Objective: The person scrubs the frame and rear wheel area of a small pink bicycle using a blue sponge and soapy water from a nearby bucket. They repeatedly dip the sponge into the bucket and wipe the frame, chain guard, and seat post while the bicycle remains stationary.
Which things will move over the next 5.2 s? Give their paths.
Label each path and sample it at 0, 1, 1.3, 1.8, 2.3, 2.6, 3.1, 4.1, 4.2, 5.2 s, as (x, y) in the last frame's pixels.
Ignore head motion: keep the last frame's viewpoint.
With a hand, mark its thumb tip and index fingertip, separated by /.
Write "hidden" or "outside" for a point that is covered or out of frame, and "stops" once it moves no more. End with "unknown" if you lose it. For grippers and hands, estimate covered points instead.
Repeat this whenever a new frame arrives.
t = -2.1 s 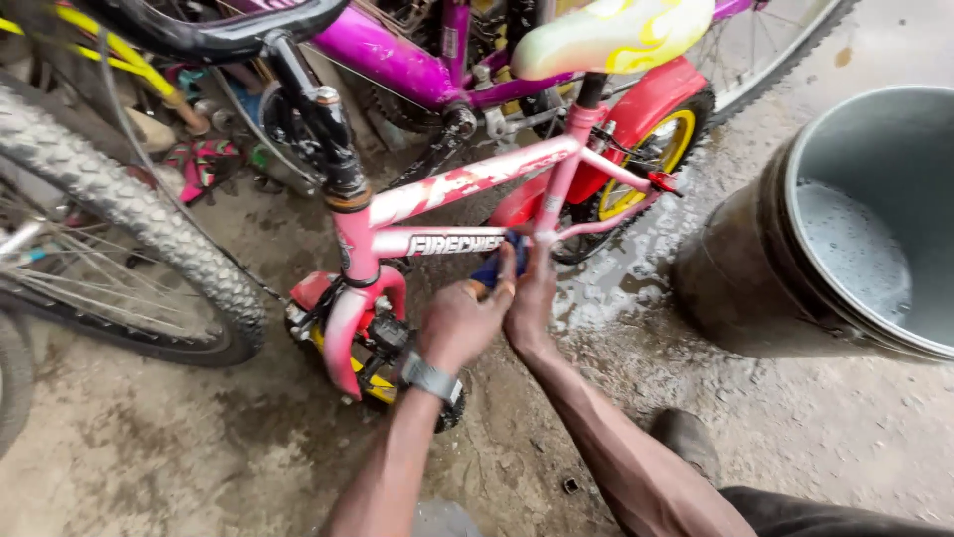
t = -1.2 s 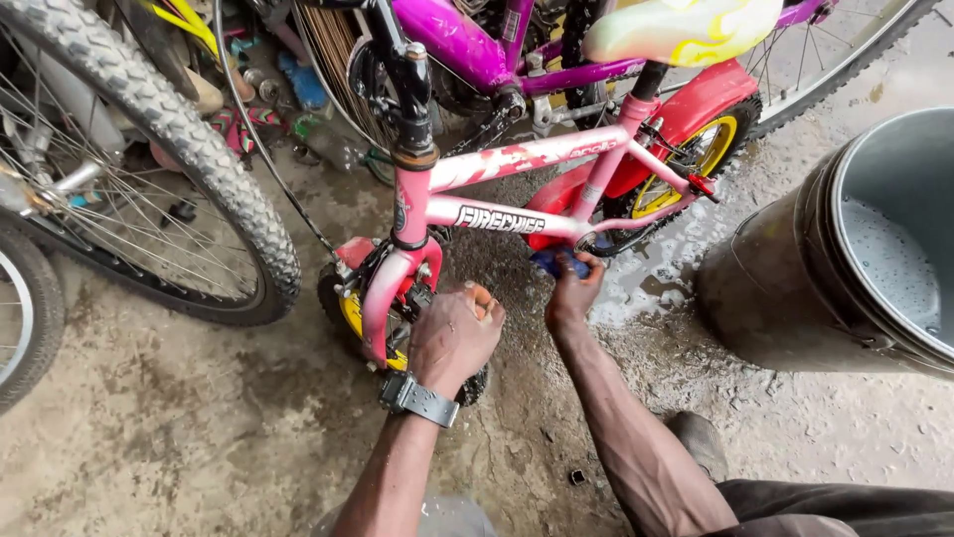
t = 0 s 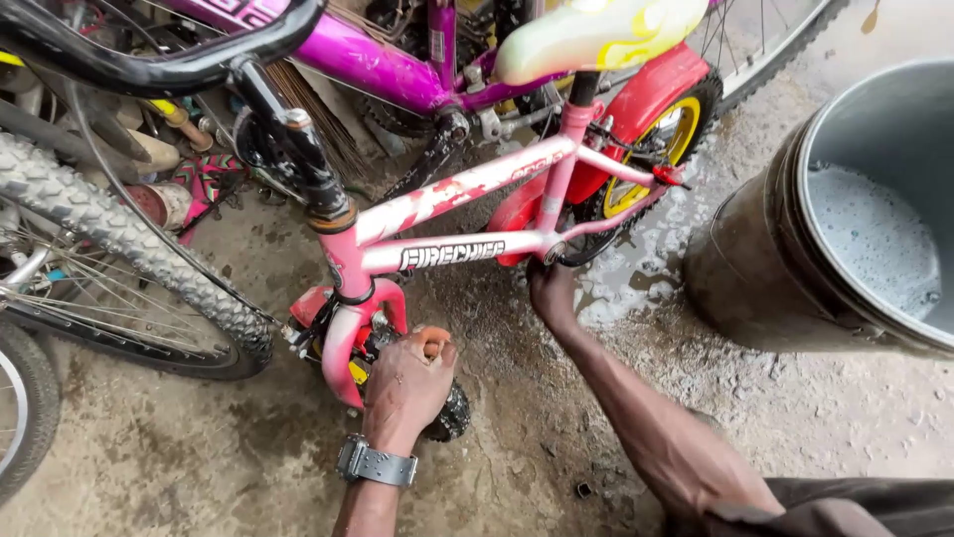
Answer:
blue sponge: hidden hidden (483, 292) (467, 275) (485, 217) (491, 207) (505, 201) (528, 193) (501, 205) (871, 170)
left hand: (449, 346)/(450, 345) (451, 336)/(452, 339) (464, 310)/(463, 306) (450, 291)/(442, 278) (523, 347)/(514, 344) (520, 349)/(511, 349) (512, 350)/(504, 350) (529, 348)/(519, 352) (529, 347)/(520, 352) (530, 328)/(527, 324)
right hand: (531, 261)/(529, 261) (534, 268)/(535, 255) (479, 299)/(506, 264) (475, 298)/(462, 273) (512, 245)/(479, 220) (524, 239)/(499, 233) (524, 230)/(502, 218) (551, 244)/(518, 207) (524, 236)/(486, 209) (903, 145)/(862, 133)

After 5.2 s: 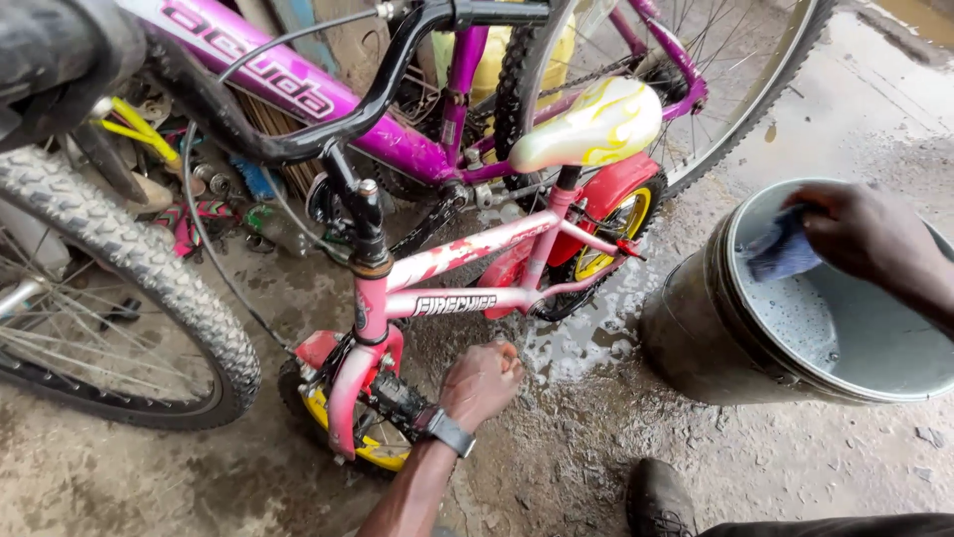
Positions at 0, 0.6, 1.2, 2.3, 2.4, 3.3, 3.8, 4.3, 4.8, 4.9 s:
blue sponge: (781, 248) (771, 287) (551, 192) (551, 187) (548, 191) hidden hidden hidden (590, 187) (585, 193)
left hand: (519, 368)/(516, 365) (481, 320)/(465, 313) (451, 293)/(451, 300) (449, 286)/(466, 316) (450, 287)/(458, 307) (450, 284)/(467, 317) (448, 288)/(460, 310) (449, 291)/(467, 319) stops
right hand: (800, 231)/(772, 221) (763, 266)/(763, 255) (562, 225)/(541, 209) (567, 203)/(559, 179) (563, 199)/(551, 175) (563, 184)/(552, 186) (555, 195)/(546, 176) (610, 201)/(597, 188) (574, 171)/(575, 185) (574, 169)/(574, 190)

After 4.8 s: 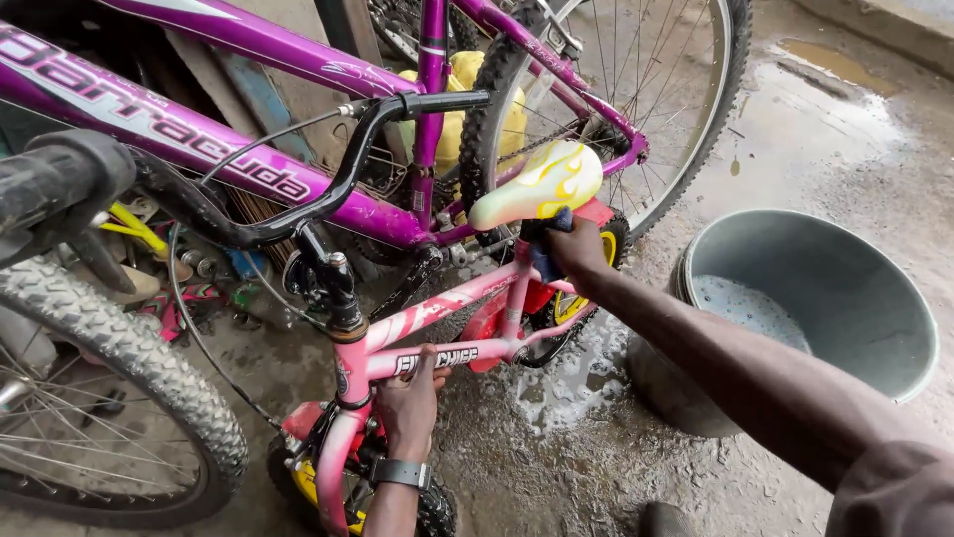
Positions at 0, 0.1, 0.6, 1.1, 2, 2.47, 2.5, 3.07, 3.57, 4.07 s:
blue sponge: (549, 242) (544, 248) (520, 301) (542, 275) (522, 281) (588, 257) (582, 256) (531, 265) (552, 270) (538, 276)
right hand: (532, 230)/(535, 241) (531, 228)/(534, 246) (524, 289)/(526, 293) (537, 264)/(542, 270) (526, 267)/(515, 258) (580, 253)/(578, 246) (567, 262)/(572, 248) (531, 283)/(533, 283) (551, 279)/(552, 280) (540, 282)/(541, 288)

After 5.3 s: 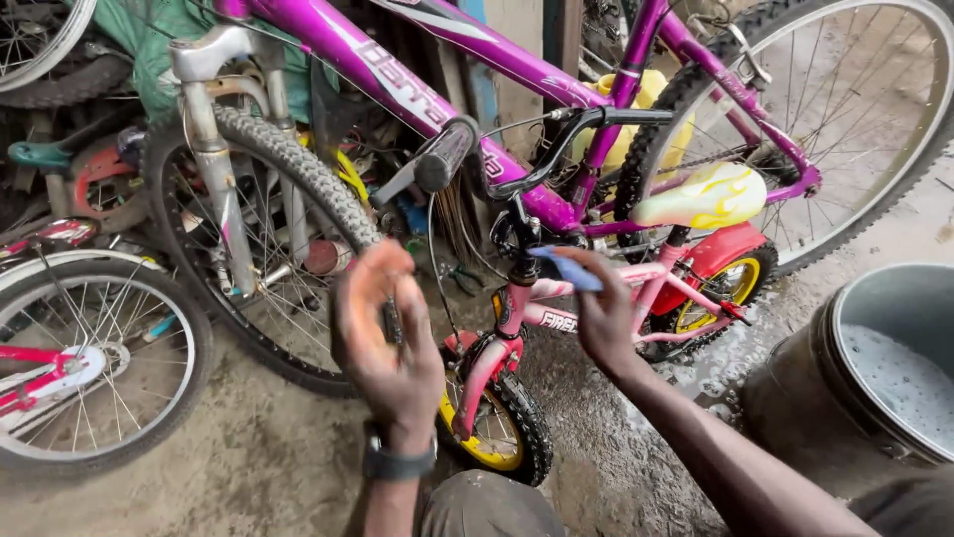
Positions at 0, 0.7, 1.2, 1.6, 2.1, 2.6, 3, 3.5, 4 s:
blue sponge: (568, 267) (532, 289) (515, 291) (528, 292) (604, 272) (542, 290) (517, 289) (518, 295) (499, 293)
left hand: (408, 278)/(390, 248) (471, 133)/(507, 149) (467, 134)/(503, 154) (464, 138)/(500, 160) (469, 135)/(504, 151) (467, 138)/(502, 150) (465, 135)/(493, 152) (476, 147)/(506, 158) (477, 154)/(507, 162)
right hand: (574, 268)/(551, 251) (538, 299)/(526, 279) (533, 285)/(509, 273) (545, 291)/(520, 277) (592, 271)/(585, 253) (543, 293)/(527, 267) (532, 282)/(512, 277) (527, 293)/(517, 281) (514, 292)/(498, 263)

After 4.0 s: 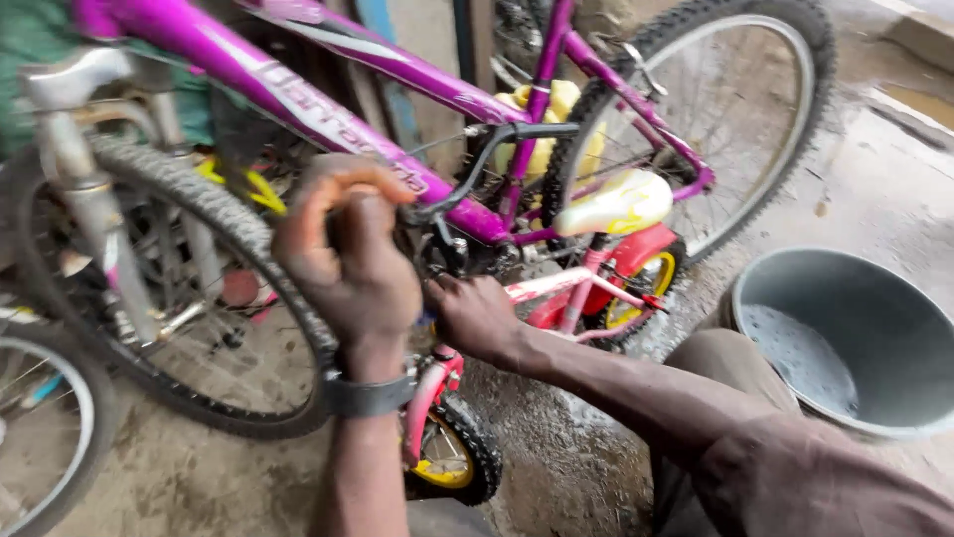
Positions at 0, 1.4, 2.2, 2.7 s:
blue sponge: (428, 316) (526, 283) (520, 297) (517, 307)
small pink bicycle: (525, 312) (512, 325) (524, 327) (529, 334)
left hand: (368, 198)/(402, 204) (370, 192)/(401, 211) (412, 217)/(441, 229) (450, 243)/(470, 260)
right hand: (443, 313)/(424, 286) (513, 283)/(505, 269) (476, 305)/(486, 309) (501, 272)/(510, 283)

